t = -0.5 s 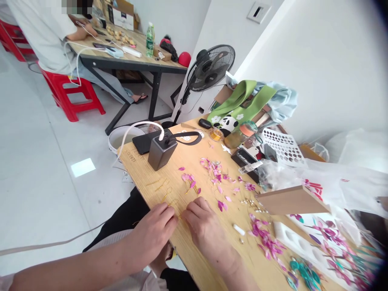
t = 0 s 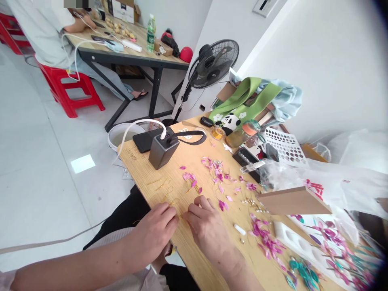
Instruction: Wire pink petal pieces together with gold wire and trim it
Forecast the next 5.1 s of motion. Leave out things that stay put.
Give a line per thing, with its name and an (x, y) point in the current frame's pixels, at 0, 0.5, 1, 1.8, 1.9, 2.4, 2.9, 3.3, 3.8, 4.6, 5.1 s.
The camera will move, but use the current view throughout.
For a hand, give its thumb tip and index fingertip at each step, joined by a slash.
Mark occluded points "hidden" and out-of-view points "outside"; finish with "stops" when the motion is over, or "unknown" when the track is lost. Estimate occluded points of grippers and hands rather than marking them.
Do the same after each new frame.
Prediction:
thin gold wire: (181, 216) (182, 216) (183, 214) (197, 205) (196, 205) (196, 206) (198, 222) (225, 242) (243, 264) stops
left hand: (171, 228)/(178, 227) (171, 227)/(176, 227) (170, 228)/(176, 227) (163, 219)/(174, 218) (163, 219)/(174, 217) (160, 220)/(175, 218) (185, 223)/(193, 226) (218, 239)/(217, 247) (257, 280)/(238, 275) (264, 287)/(241, 282) (261, 283)/(241, 280)
right hand: (187, 216)/(188, 227) (186, 217)/(189, 227) (187, 215)/(187, 226) (201, 215)/(194, 212) (200, 216)/(194, 212) (200, 216)/(193, 212) (206, 221)/(199, 224) (231, 245)/(223, 251) (252, 262)/(233, 242) (251, 264)/(238, 255) (250, 265)/(239, 258)

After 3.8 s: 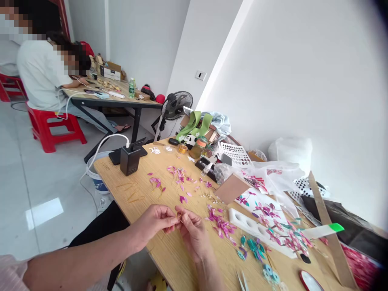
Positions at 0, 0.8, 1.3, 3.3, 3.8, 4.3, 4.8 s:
thin gold wire: (179, 217) (179, 219) (179, 218) (199, 257) (191, 245) (181, 253) (178, 256)
white-handled scissors: (243, 283) (243, 283) (243, 283) outside outside outside outside
left hand: (181, 218)/(175, 226) (184, 220)/(177, 229) (184, 220)/(178, 229) (204, 244)/(199, 243) (198, 234)/(193, 235) (192, 247)/(190, 245) (189, 255)/(188, 253)
right hand: (184, 214)/(177, 209) (183, 216)/(179, 216) (182, 216)/(179, 217) outside unknown

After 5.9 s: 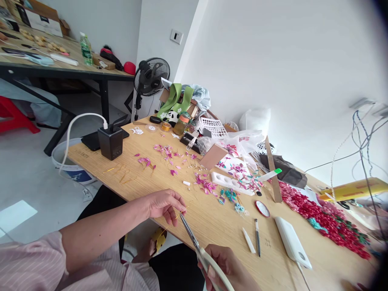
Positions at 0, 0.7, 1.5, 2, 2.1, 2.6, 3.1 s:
thin gold wire: (178, 214) (179, 214) (179, 215) (179, 217) (179, 217) (182, 219) (184, 203)
white-handled scissors: (199, 251) (198, 249) (198, 249) (198, 251) (198, 251) (200, 251) (196, 235)
left hand: (185, 211)/(184, 210) (185, 211)/(183, 209) (185, 213)/(184, 213) (187, 217)/(184, 215) (187, 218)/(185, 215) (192, 219)/(187, 216) (184, 206)/(183, 202)
right hand: (207, 267)/(203, 271) (205, 264)/(202, 268) (200, 259)/(206, 270) (197, 264)/(208, 273) (196, 264)/(208, 273) (196, 260)/(208, 271) (196, 230)/(192, 249)

